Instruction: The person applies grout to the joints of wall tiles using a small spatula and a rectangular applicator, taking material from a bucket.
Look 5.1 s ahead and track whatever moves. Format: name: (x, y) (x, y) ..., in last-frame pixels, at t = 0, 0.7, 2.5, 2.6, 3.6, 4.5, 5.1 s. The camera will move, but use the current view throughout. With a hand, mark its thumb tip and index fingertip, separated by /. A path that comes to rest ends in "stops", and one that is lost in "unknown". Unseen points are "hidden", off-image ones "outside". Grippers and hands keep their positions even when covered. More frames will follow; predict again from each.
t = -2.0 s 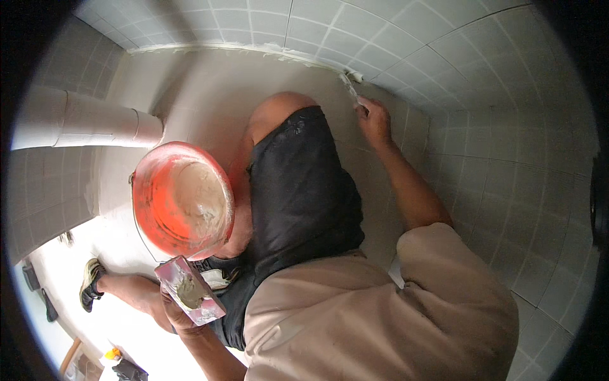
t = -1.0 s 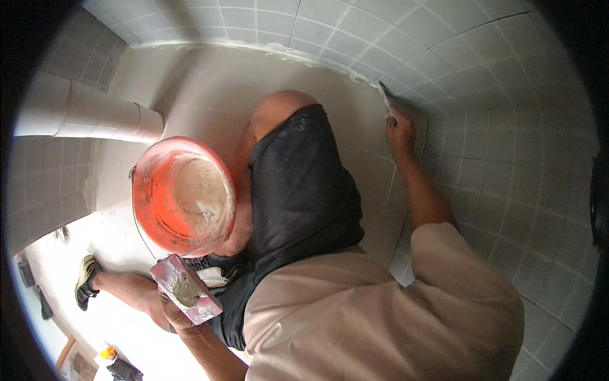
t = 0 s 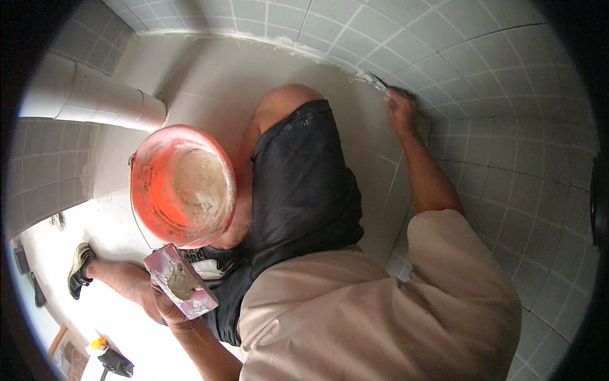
small green-handled metal spatula: (383, 89) (397, 104) (246, 198) (251, 194) (374, 71) (392, 88) (297, 186)
pink rectangular grout applicator: (181, 281) (183, 280) (203, 230) (206, 229) (188, 275) (184, 271) (208, 225)
left hand: (172, 289)/(164, 258) (174, 287)/(168, 255) (192, 229)/(184, 204) (195, 229)/(188, 203) (179, 281)/(174, 257) (175, 275)/(168, 254) (191, 227)/(191, 194)
right hand: (391, 102)/(390, 91) (395, 112)/(400, 106) (303, 188)/(252, 187) (308, 187)/(258, 184) (386, 71)/(387, 65) (404, 92)/(402, 84) (343, 178)/(313, 158)

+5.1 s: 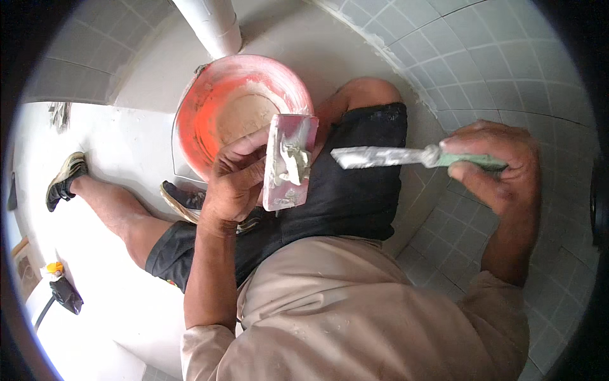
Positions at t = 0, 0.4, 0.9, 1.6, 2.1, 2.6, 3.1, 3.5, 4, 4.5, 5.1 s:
small green-handled metal spatula: (423, 156) (402, 156) (462, 136) (452, 126) (450, 135) (438, 111) (440, 122) (437, 112) (445, 105) (374, 131) (396, 95)
pink rectangular grout applicator: (290, 162) (320, 168) (248, 189) (226, 201) (220, 200) (223, 202) (218, 204) (217, 204) (217, 209) (323, 119) (220, 164)
left hand: (272, 157)/(282, 125) (306, 164)/(322, 133) (234, 191)/(243, 155) (212, 200)/(212, 177) (210, 198)/(210, 177) (211, 205)/(215, 175) (207, 205)/(209, 179) (207, 208)/(209, 181) (209, 205)/(206, 184) (302, 121)/(316, 96) (192, 179)/(220, 150)
right hand: (460, 163)/(450, 141) (441, 165)/(429, 148) (473, 143)/(473, 134) (461, 131)/(461, 126) (455, 146)/(456, 142) (447, 117)/(449, 109) (448, 128)/(449, 123) (445, 118)/(448, 112) (454, 117)/(454, 109) (384, 155)/(388, 137) (394, 110)/(402, 99)

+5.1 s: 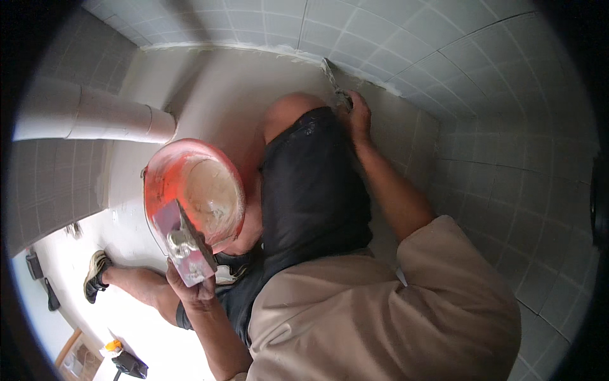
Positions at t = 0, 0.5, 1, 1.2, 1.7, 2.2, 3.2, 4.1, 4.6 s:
small green-handled metal spatula: (337, 89) (383, 111) (416, 125) (385, 113) (309, 163) (282, 186) (383, 106) (390, 101) (382, 104)
pink rectangular grout applicator: (185, 243) (184, 244) (195, 240) (225, 211) (204, 204) (192, 210) (208, 256) stops
left hand: (168, 263)/(181, 232) (167, 258)/(179, 229) (175, 255)/(188, 226) (202, 226)/(213, 197) (198, 219)/(195, 184) (183, 222)/(179, 188) (189, 254)/(196, 232) (190, 255)/(196, 240) (197, 261)/(195, 236)
right hand: (342, 105)/(345, 90) (381, 125)/(390, 115) (411, 139)/(419, 132) (394, 133)/(393, 117) (326, 179)/(316, 157) (305, 199)/(291, 175) (386, 116)/(389, 104) (393, 111)/(397, 102) (384, 115)/(391, 108)

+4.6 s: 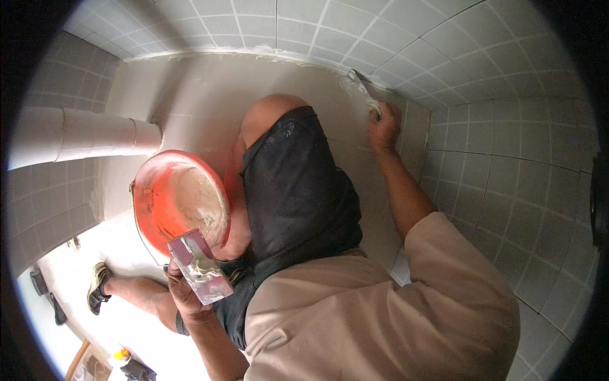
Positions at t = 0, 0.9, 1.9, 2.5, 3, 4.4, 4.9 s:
small green-handled metal spatula: (369, 99) (415, 121) (291, 79) (265, 172) (302, 186) (411, 112) (402, 91)
pink rectangular grout applicator: (200, 268) (198, 265) (198, 275) (224, 182) (210, 185) (218, 262) (213, 270)
left hand: (189, 271)/(186, 246) (180, 274)/(181, 246) (188, 281)/(183, 259) (216, 193)/(215, 162) (202, 196)/(197, 164) (210, 264)/(206, 240) (202, 276)/(200, 253)
right hand: (372, 110)/(379, 102) (413, 136)/(419, 128) (299, 68)/(294, 68) (296, 189)/(269, 174) (326, 201)/(304, 174) (419, 123)/(422, 112) (413, 87)/(414, 86)

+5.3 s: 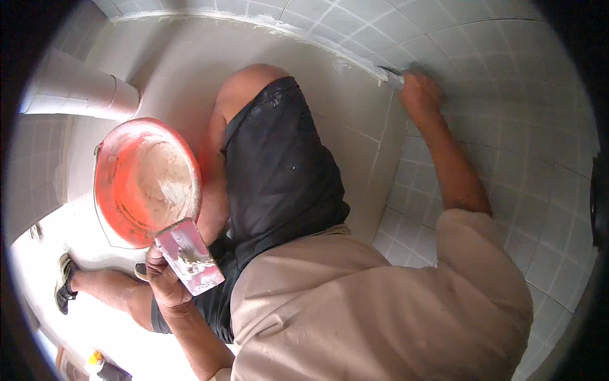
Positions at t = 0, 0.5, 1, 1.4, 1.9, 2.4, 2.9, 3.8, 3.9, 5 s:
small green-handled metal spatula: (397, 80) (392, 87) (402, 90) (395, 77) (390, 86) (390, 74) (397, 82) (423, 64) (412, 67) (386, 97)
pink rectangular grout applicator: (189, 257) (187, 255) (188, 255) (190, 258) (186, 256) (188, 256) (189, 255) (207, 221) (205, 214) (228, 206)
left hand: (178, 262)/(171, 236) (177, 260)/(169, 235) (176, 263)/(171, 235) (178, 266)/(172, 238) (175, 266)/(168, 238) (176, 266)/(170, 237) (176, 265)/(171, 235) (192, 224)/(190, 191) (192, 218)/(188, 185) (213, 204)/(220, 172)
right hand: (409, 84)/(407, 81) (402, 98)/(399, 93) (413, 100)/(414, 96) (409, 74)/(409, 76) (398, 96)/(397, 94) (400, 79)/(402, 76) (408, 89)/(409, 88) (441, 81)/(436, 66) (436, 86)/(429, 67) (420, 121)/(413, 105)

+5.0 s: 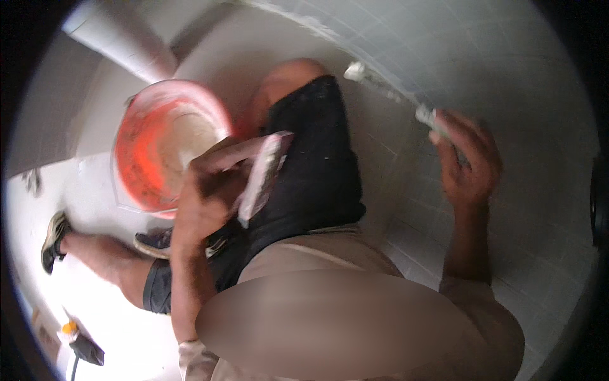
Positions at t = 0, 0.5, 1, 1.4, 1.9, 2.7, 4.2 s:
small green-handled metal spatula: (418, 110) (436, 120) (433, 111) (434, 122) (431, 112) (430, 110) (455, 100)
pink rectangular grout applicator: (264, 178) (210, 230) (221, 230) (218, 231) (216, 236) (215, 233) (215, 220)
left hand: (249, 174)/(264, 145) (198, 232)/(198, 207) (209, 230)/(208, 203) (206, 231)/(204, 204) (203, 237)/(200, 212) (204, 234)/(202, 209) (209, 218)/(210, 191)
right hand: (441, 135)/(439, 121) (443, 126)/(443, 117) (443, 116)/(441, 110) (440, 126)/(441, 121) (436, 120)/(440, 118) (436, 117)/(437, 114) (459, 112)/(463, 102)

